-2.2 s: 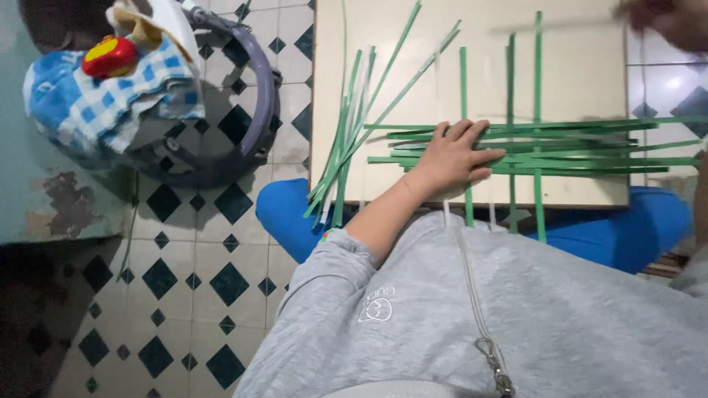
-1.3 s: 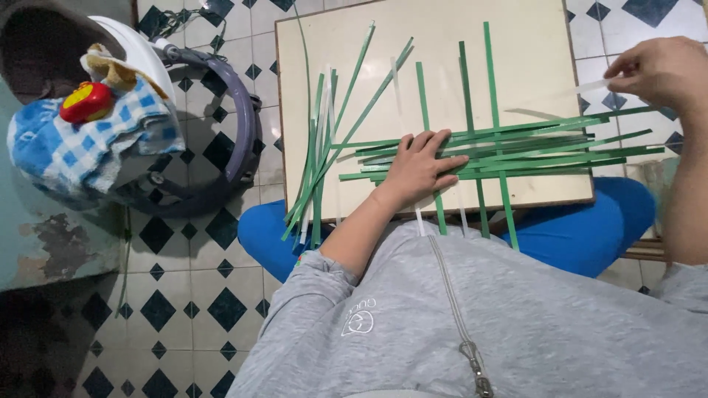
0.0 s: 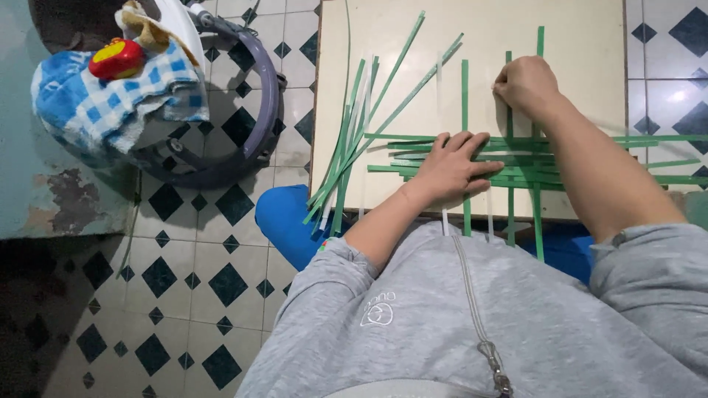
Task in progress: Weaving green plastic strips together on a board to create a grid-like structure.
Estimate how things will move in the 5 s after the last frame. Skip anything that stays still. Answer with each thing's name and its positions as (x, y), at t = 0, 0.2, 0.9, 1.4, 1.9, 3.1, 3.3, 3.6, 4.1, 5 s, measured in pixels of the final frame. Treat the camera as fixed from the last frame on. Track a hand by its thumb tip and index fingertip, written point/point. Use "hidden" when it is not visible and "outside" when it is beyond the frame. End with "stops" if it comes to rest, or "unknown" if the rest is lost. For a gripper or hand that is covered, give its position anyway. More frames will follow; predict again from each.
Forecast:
translucent white plastic strip: (597, 119) (596, 105) (574, 115) (546, 102) (541, 110) (517, 123) (517, 125) (512, 122) (512, 118) (513, 135)
right hand: (496, 84)/(498, 91) (493, 86)/(491, 85) (481, 99)/(485, 95) (448, 102)/(449, 102) (450, 85)/(453, 78) (493, 122)/(495, 117) (490, 125)/(497, 121) (490, 122)/(492, 120) (502, 119)/(502, 118) (497, 120)/(482, 121)

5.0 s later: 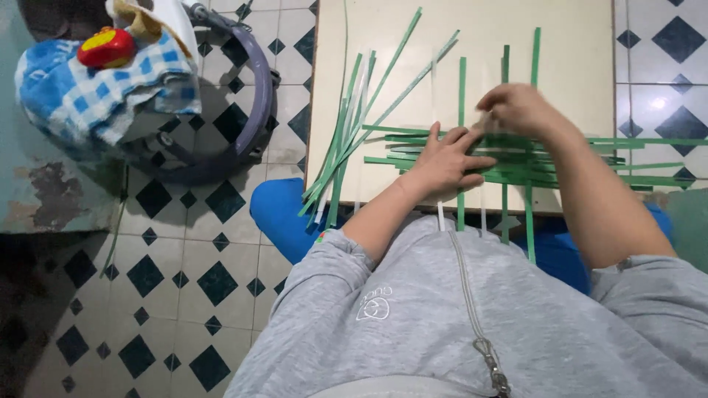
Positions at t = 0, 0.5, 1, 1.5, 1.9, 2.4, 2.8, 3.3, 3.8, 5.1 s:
green plastic strip: (368, 107) (368, 107) (368, 107) (369, 99) (373, 98) (373, 101) (374, 95) (360, 91) (551, 17) (614, 125)
left hand: (485, 181)/(492, 164) (483, 182)/(492, 163) (482, 176)/(475, 166) (480, 178)/(477, 170) (479, 176)/(482, 162) (481, 176)/(478, 163) (480, 176)/(474, 172) (481, 175)/(467, 163) (480, 179)/(489, 160) (481, 181)/(488, 161)
right hand: (493, 115)/(478, 117) (499, 137)/(491, 136) (380, 105)/(370, 111) (371, 106)/(372, 109) (383, 120)/(389, 119) (381, 117)/(386, 118) (367, 117)/(369, 114) (341, 120)/(350, 115) (604, 10)/(608, 17) (545, 120)/(546, 114)

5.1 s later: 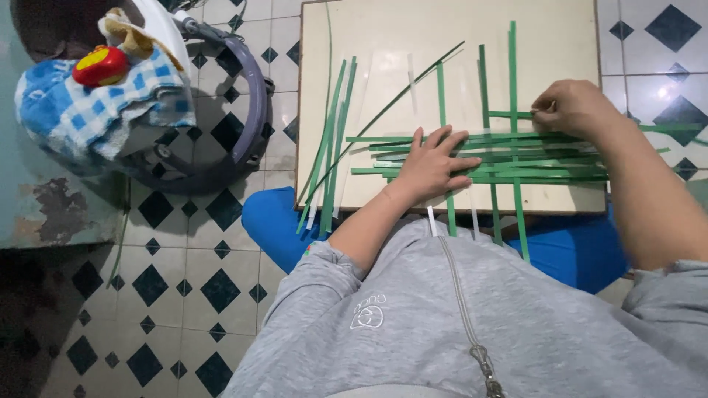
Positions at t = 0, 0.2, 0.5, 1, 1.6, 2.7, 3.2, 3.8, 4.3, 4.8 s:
green plastic strip: (603, 121) (610, 123) (607, 114) (603, 91) (585, 92) (576, 122) (573, 124) (571, 123) (573, 127) (565, 119)
right hand: (534, 118)/(535, 113) (496, 122)/(503, 114) (503, 122)/(512, 115) (498, 119)/(503, 110) (499, 98)/(494, 103) (552, 124)/(547, 120) (518, 109)/(519, 106) (477, 113)/(474, 104) (478, 107)/(472, 106) (456, 113)/(460, 109)

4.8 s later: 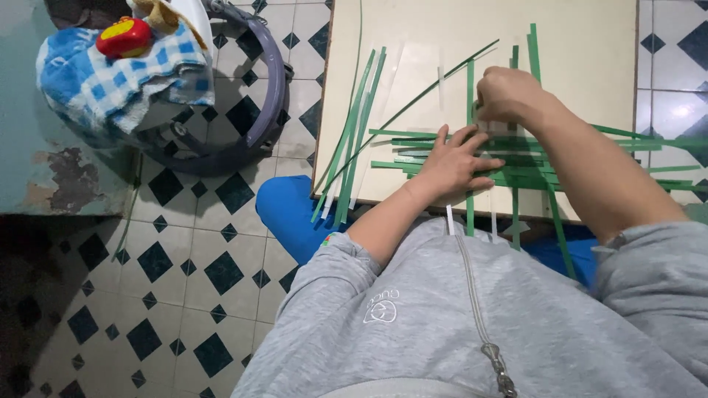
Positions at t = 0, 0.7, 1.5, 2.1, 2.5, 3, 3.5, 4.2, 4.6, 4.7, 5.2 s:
green plastic strip: (597, 128) (585, 113) (571, 110) (567, 113) (566, 114) (552, 116) (548, 112) (533, 116) (512, 117) (510, 118) (511, 134)
left hand: (495, 183)/(502, 163) (494, 182)/(501, 164) (491, 183)/(501, 164) (495, 185)/(504, 166) (496, 186)/(505, 168) (496, 186)/(504, 168) (496, 186)/(503, 166) (502, 185)/(497, 167) (493, 182)/(489, 156) (494, 186)/(501, 168) (498, 189)/(501, 167)
right hand: (484, 114)/(488, 110) (484, 116)/(484, 109) (466, 104)/(469, 99) (611, 129)/(610, 120) (596, 117)/(584, 116) (511, 107)/(507, 104) (459, 99)/(452, 102) (424, 123)/(416, 118) (398, 108)/(395, 96) (470, 78)/(456, 73) (494, 127)/(485, 129)

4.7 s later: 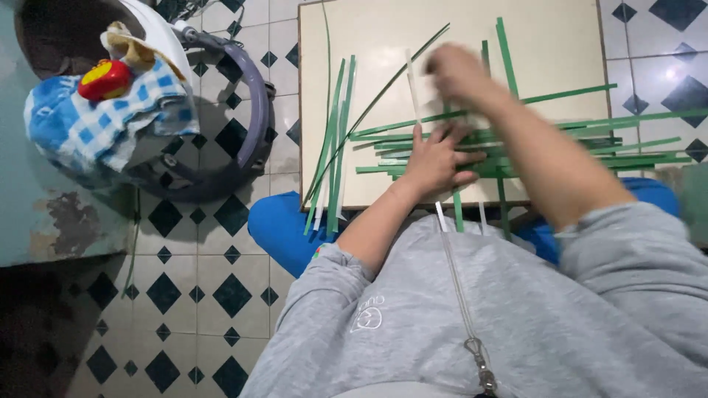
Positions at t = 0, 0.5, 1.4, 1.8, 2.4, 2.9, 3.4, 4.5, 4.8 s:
green plastic strip: (485, 109) (489, 124) (492, 119) (487, 121) (490, 119) (492, 119) (485, 119) (489, 115) (477, 112)
woven grid of green and white strips: (494, 154) (494, 154) (502, 148) (500, 148) (503, 147) (505, 148) (502, 146) (501, 143) (489, 138)
left hand: (478, 178)/(484, 159) (482, 180)/(483, 158) (484, 177)/(481, 137) (481, 175)/(483, 132) (431, 179)/(439, 117) (435, 180)/(443, 114) (425, 179)/(438, 112) (490, 190)/(504, 151) (486, 195)/(500, 155)
right hand: (441, 75)/(427, 71) (473, 119)/(464, 122) (526, 169)/(523, 155) (518, 158)/(522, 143) (536, 178)/(518, 116) (534, 178)/(523, 111) (533, 178)/(516, 108) (531, 175)/(511, 109) (535, 170)/(510, 110)

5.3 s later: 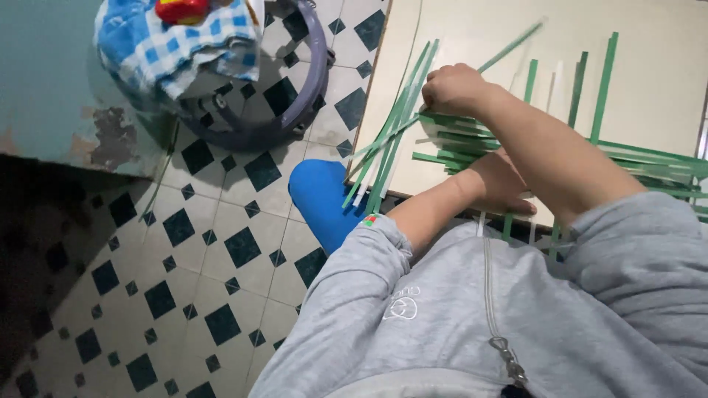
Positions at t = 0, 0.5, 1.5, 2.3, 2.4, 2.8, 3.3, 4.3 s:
dark green plastic strip: (445, 94) (453, 96) hidden (582, 212) (588, 202) (704, 131) (680, 135) (665, 121)
left hand: (536, 212)/(528, 198) (537, 212)/(549, 183) (528, 211)/(548, 176) (547, 199)/(569, 161) (550, 198)/(569, 162) stops
right hand: (429, 106)/(431, 107) (435, 103)/(438, 96) outside (571, 211)/(575, 187) (589, 194)/(584, 187) (702, 130)/outside (670, 132)/(675, 140) (538, 112)/(547, 108)

